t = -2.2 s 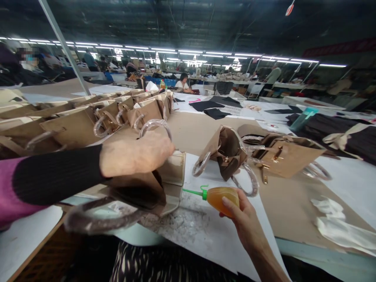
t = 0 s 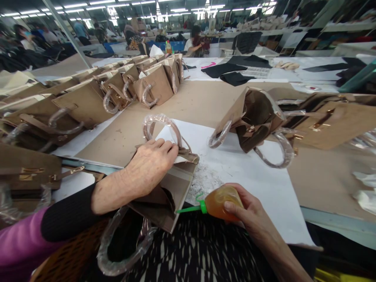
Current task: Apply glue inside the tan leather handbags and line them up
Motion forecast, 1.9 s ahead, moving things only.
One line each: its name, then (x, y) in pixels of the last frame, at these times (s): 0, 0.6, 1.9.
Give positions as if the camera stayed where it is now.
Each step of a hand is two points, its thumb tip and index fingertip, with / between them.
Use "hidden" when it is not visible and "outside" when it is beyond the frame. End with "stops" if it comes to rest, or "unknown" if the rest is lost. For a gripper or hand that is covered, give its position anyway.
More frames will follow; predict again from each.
amber glue bottle with green nozzle: (223, 204) (228, 217) (226, 191)
left hand: (168, 158)/(171, 156) (170, 154)/(172, 152) (170, 150)/(173, 147)
right hand: (224, 201)/(222, 192) (229, 213)/(224, 203) (224, 193)/(231, 179)

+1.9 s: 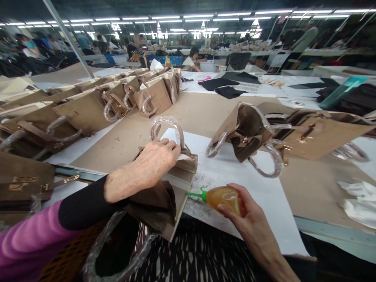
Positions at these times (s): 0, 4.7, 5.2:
tan leather handbag: (164, 192) (134, 102) (133, 102)
left hand: (170, 160)/(173, 157) (135, 112)/(136, 113) (131, 110)/(130, 108)

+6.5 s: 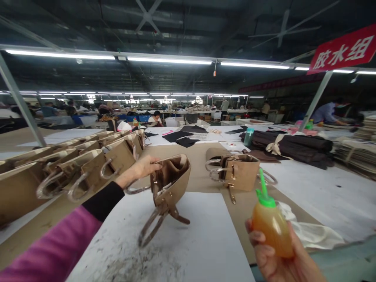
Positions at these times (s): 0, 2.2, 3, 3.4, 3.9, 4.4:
amber glue bottle with green nozzle: (272, 228) (183, 176) (182, 177) (172, 177) (157, 173) (149, 185)
tan leather handbag: (170, 184) (155, 233) (165, 229) (154, 223) (154, 221) (135, 224)
left hand: (161, 168)/(160, 171) (135, 217)/(139, 220) (126, 232)/(133, 228) (121, 227)/(128, 227) (109, 244)/(120, 233) (91, 235)/(98, 229)
right hand: (274, 229)/(257, 216) (191, 166)/(182, 170) (186, 166)/(179, 167) (175, 166)/(168, 169) (157, 162)/(157, 166) (152, 172)/(150, 175)

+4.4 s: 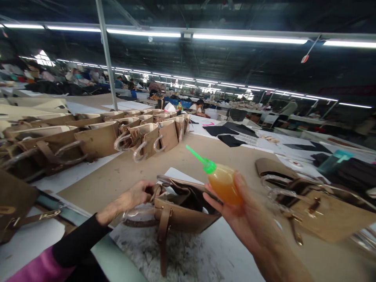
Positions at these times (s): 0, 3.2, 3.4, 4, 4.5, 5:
amber glue bottle with green nozzle: (226, 185) (250, 196) (250, 195) (256, 202) (333, 252) (309, 229)
tan leather handbag: (185, 208) (208, 222) (210, 224) (208, 230) (194, 229) (194, 234)
left hand: (154, 200)/(158, 197) (209, 187)/(207, 180) (201, 188)/(200, 184) (206, 181)/(206, 181) (213, 192)/(208, 190) (218, 199)/(219, 201)
right hand: (237, 172)/(224, 172) (260, 182)/(242, 182) (260, 182)/(241, 183) (268, 189)/(247, 190) (341, 259)/(319, 227) (312, 237)/(320, 212)

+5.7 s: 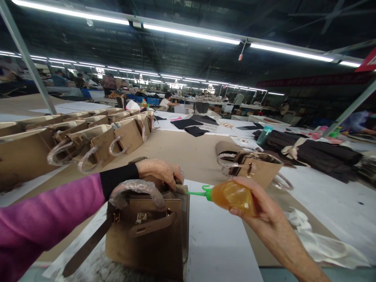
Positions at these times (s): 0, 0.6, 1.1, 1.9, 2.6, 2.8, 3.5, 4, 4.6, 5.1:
amber glue bottle with green nozzle: (232, 197) (231, 210) (229, 233) (229, 256) (210, 207) (206, 204) (206, 211) (204, 214) (203, 226) (201, 236)
tan leather handbag: (150, 231) (150, 229) (151, 230) (152, 234) (140, 212) (142, 212) (142, 221) stops
left hand: (174, 191)/(178, 191) (174, 193)/(180, 191) (177, 194)/(180, 193) (177, 197)/(176, 201) (160, 198)/(159, 196) (159, 196)/(159, 197) (149, 218)/(156, 212) stops
right hand: (231, 203)/(234, 182) (230, 217)/(229, 193) (228, 241)/(225, 218) (226, 264)/(224, 237) (209, 207)/(213, 197) (203, 204)/(209, 193) (205, 212)/(208, 202) (204, 215)/(207, 204) (204, 222)/(204, 215) (202, 235)/(200, 225)

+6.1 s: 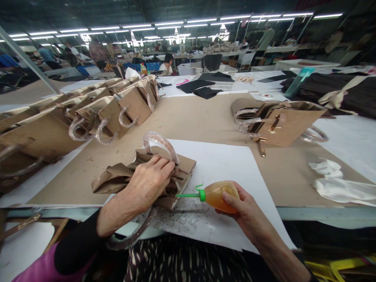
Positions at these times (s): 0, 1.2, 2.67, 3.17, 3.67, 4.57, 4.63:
amber glue bottle with green nozzle: (222, 197) (225, 189) hidden (319, 152) (198, 110) (193, 134) (197, 129)
tan leather handbag: (160, 179) (157, 175) (152, 151) (174, 163) (152, 172) (142, 176) (145, 176)
left hand: (166, 174)/(171, 171) (164, 171)/(169, 168) (156, 132)/(158, 137) (201, 197)/(197, 196) (171, 210)/(174, 209) (144, 174)/(140, 180) (142, 163)/(138, 167)

